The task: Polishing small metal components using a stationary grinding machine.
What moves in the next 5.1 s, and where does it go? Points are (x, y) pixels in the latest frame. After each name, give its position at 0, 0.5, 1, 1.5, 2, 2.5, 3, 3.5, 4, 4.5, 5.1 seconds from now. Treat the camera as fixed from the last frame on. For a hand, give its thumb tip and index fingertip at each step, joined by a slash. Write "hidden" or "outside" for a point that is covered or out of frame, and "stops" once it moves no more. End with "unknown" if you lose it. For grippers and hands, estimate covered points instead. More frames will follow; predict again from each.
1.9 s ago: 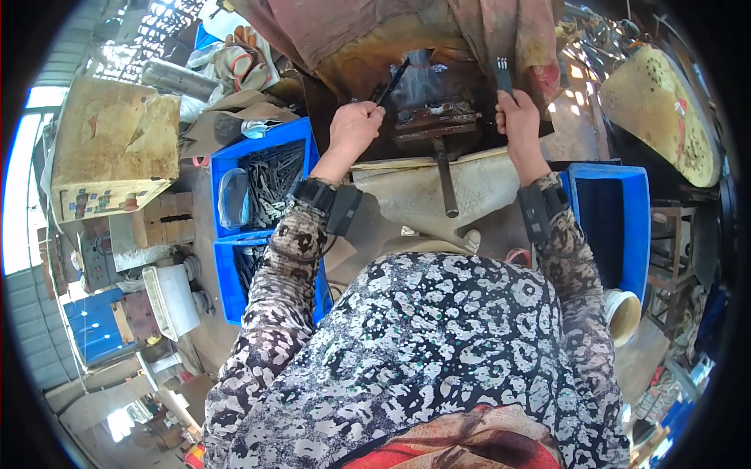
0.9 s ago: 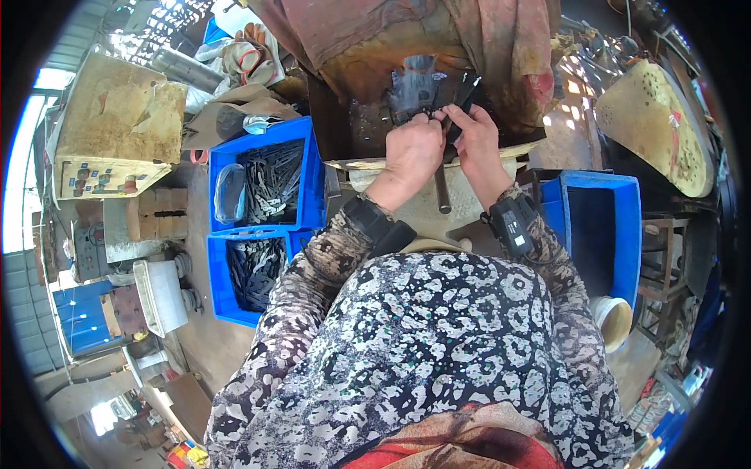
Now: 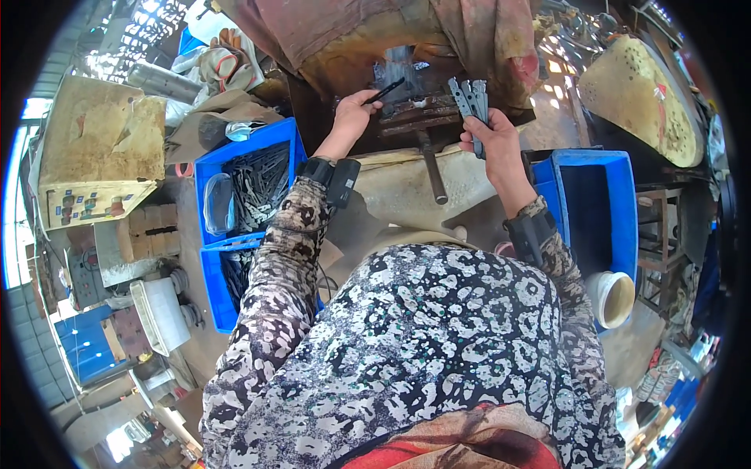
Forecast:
bunch of dark metal blades: (473, 109) (478, 132) (485, 134) (487, 135) (491, 140) (506, 144) (522, 147) (525, 149) (523, 149) (452, 126) (375, 122)
hinged grinder clamp with lever: (421, 123) (421, 123) (421, 123) (421, 123) (421, 123) (421, 123) (422, 114) (381, 68) (388, 66) (411, 81) (411, 81)
flat dark metal blade: (384, 91) (402, 102) (407, 102) (408, 102) (414, 101) (427, 105) (427, 105) hidden hidden hidden hidden
left hand: (369, 106)/(379, 94) (378, 110)/(391, 101) (375, 109)/(396, 100) (379, 109)/(398, 100) (384, 109)/(403, 101) (377, 120)/(397, 103) (411, 162)/(423, 154) (344, 14)/(331, 1) (344, 12)/(332, 3) (458, 115)/(461, 121) (381, 122)/(356, 94)
right hand: (469, 119)/(470, 117) (481, 140)/(478, 143) (489, 142)/(486, 145) (490, 142)/(487, 144) (492, 147)/(487, 148) (503, 154)/(499, 158) (517, 157)/(514, 157) (515, 162)/(514, 159) (521, 159)/(517, 156) (449, 147)/(442, 137) (397, 143)/(395, 149)

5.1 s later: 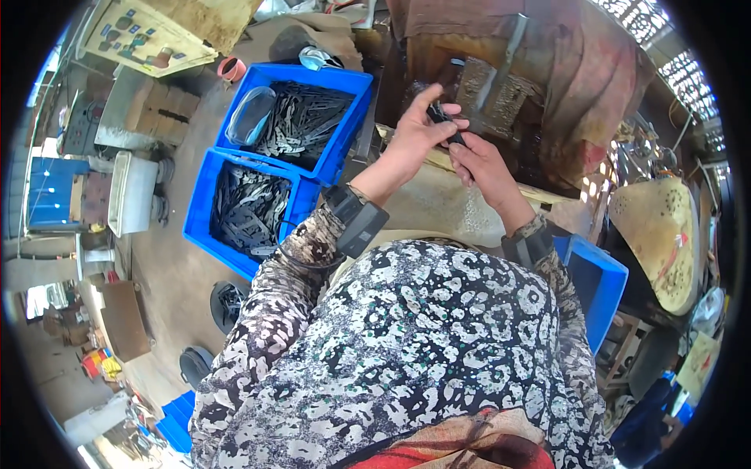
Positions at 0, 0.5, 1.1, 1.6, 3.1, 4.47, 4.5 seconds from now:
bunch of dark metal blades: (445, 122) (504, 123) (539, 138) (551, 143) (561, 145) (541, 139) (541, 139)
left hand: (452, 124)/(440, 92) (407, 129)/(404, 103) (287, 157)/(288, 150) (261, 196)/(262, 191) (278, 231)/(274, 209) (447, 125)/(467, 104) (448, 123)/(468, 106)
right hand: (453, 147)/(447, 151) (500, 140)/(501, 145) (534, 152)/(537, 151) (545, 155)/(548, 158) (555, 155)/(561, 156) (536, 153)/(537, 160) (534, 153)/(536, 159)

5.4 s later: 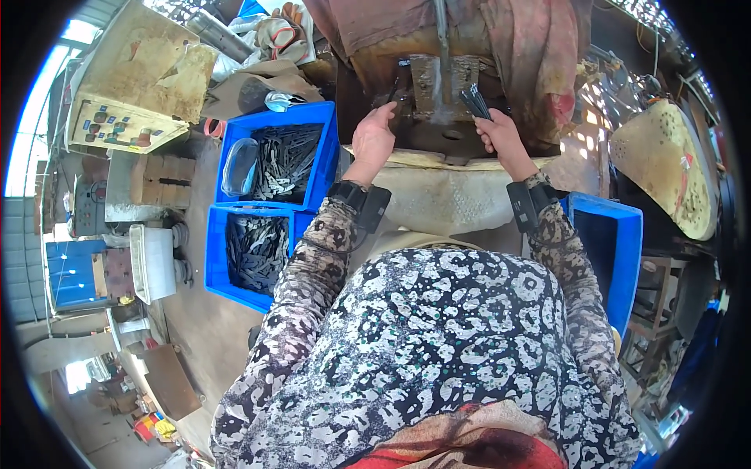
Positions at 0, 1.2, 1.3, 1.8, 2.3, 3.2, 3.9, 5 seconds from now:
bunch of dark metal blades: (476, 104) (480, 100) (479, 99) (480, 100) (477, 101) (473, 104) (472, 105) outside
flat dark metal blade: (392, 94) (395, 96) (394, 96) (392, 98) (393, 98) (393, 101) (392, 103) (416, 111)
left hand: (383, 124)/(392, 106) (387, 127)/(395, 108) (387, 127)/(394, 108) (387, 129)/(395, 111) (384, 127)/(393, 110) (387, 129)/(396, 115) (384, 128)/(394, 115) (402, 141)/(415, 125)
right hand: (476, 120)/(478, 123) (477, 115)/(478, 120) (476, 115)/(479, 120) (476, 113)/(479, 120) (474, 115)/(478, 121) (472, 118)/(475, 122) (470, 119)/(473, 124) outside

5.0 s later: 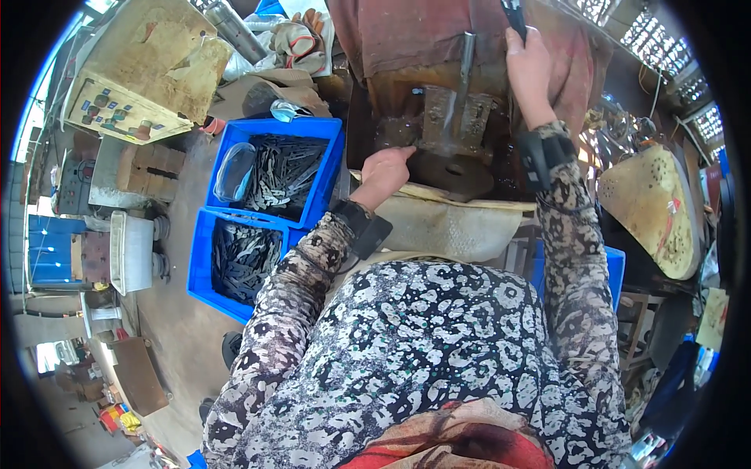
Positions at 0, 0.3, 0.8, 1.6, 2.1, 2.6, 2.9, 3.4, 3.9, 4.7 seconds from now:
bunch of dark metal blades: (514, 19) outside hidden hidden hidden hidden (504, 7) (469, 151) (448, 203) (501, 155)
hinged grinder clamp with lever: (456, 118) (456, 118) (456, 118) (456, 118) (456, 118) (456, 118) (456, 118) (476, 142) (479, 166) (469, 166)
flat dark metal blade: (415, 137) (429, 148) (442, 155) (440, 153) (441, 143) (447, 139) hidden hidden hidden hidden
left hand: (399, 166)/(413, 151) (417, 176)/(430, 159) (430, 182)/(439, 168) (425, 182)/(439, 165) (430, 169)/(442, 155) (434, 167)/(447, 151) (439, 162)/(447, 153) (421, 125)/(432, 114) (425, 138)/(424, 139) (454, 143)/(445, 150)
right hand: (510, 31)/(519, 32) (492, 5)/(502, 5) (500, 2)/outside (496, 1)/outside outside outside/(506, 1) (502, 9)/(512, 11) (482, 163)/(488, 151) (464, 218)/(466, 202) (495, 152)/(492, 146)

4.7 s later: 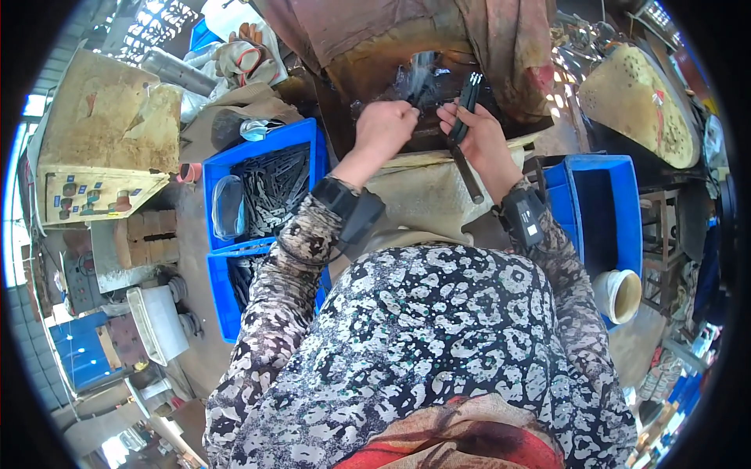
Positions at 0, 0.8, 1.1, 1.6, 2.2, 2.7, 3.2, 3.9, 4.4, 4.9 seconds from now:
bunch of dark metal blades: (466, 108) (480, 120) (482, 147) (495, 160) (510, 170) (529, 178) (548, 201) (550, 199) (522, 162) (522, 165)
hinged grinder clamp with lever: (444, 134) (444, 134) (444, 134) (444, 134) (444, 134) (426, 113) (389, 79) (383, 73) stops
flat dark metal blade: hidden (409, 90) (408, 100) (423, 108) hidden hidden hidden hidden hidden hidden
left hand: (415, 113)/(410, 122) (389, 112)/(393, 82) (390, 110)/(402, 98) (388, 115)/(407, 107) (389, 141)/(411, 119) (420, 147)/(418, 138) (353, 8)/(340, 2) (436, 76)/(437, 68) (526, 162)/(527, 168) (523, 153)/(532, 155)
right hand: (459, 107)/(454, 102) (476, 125)/(470, 124) (484, 156)/(477, 155) (496, 168)/(488, 166) (508, 175)/(502, 174) (523, 183)/(518, 182) (539, 203)/(536, 201) (544, 201)/(542, 199) (511, 180)/(506, 174) (519, 180)/(512, 174)

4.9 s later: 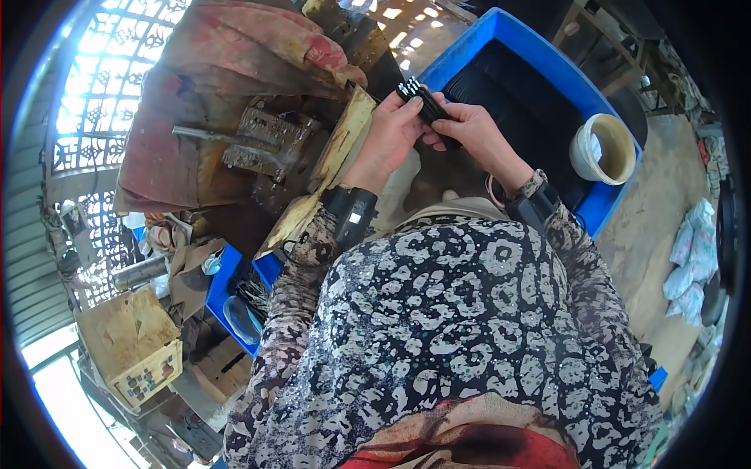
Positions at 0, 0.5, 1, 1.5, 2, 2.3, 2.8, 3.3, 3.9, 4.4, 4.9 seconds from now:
bunch of dark metal blades: (425, 108) (422, 108) (426, 114) (420, 118) (395, 94) (354, 53) (316, 52) (335, 52) (351, 48) (347, 53) (363, 43)
left hand: (416, 99)/(426, 92) (406, 104)/(417, 93) (415, 108)/(425, 95) (406, 112)/(415, 101) (325, 132)/(329, 121) (244, 217)/(244, 207) (288, 352)/(286, 349) (326, 352)/(322, 348) (326, 348)/(322, 348) (316, 348)/(313, 349) (313, 340)/(311, 340)
right hand: (434, 123)/(425, 122) (431, 118)/(421, 117) (434, 129)/(430, 132) (429, 138)/(430, 144) (406, 114)/(411, 120) (367, 74)/(375, 80) (333, 67)/(336, 65) (354, 68)/(358, 63) (370, 64)/(374, 61) (368, 70)/(373, 65) (377, 62)/(382, 65)

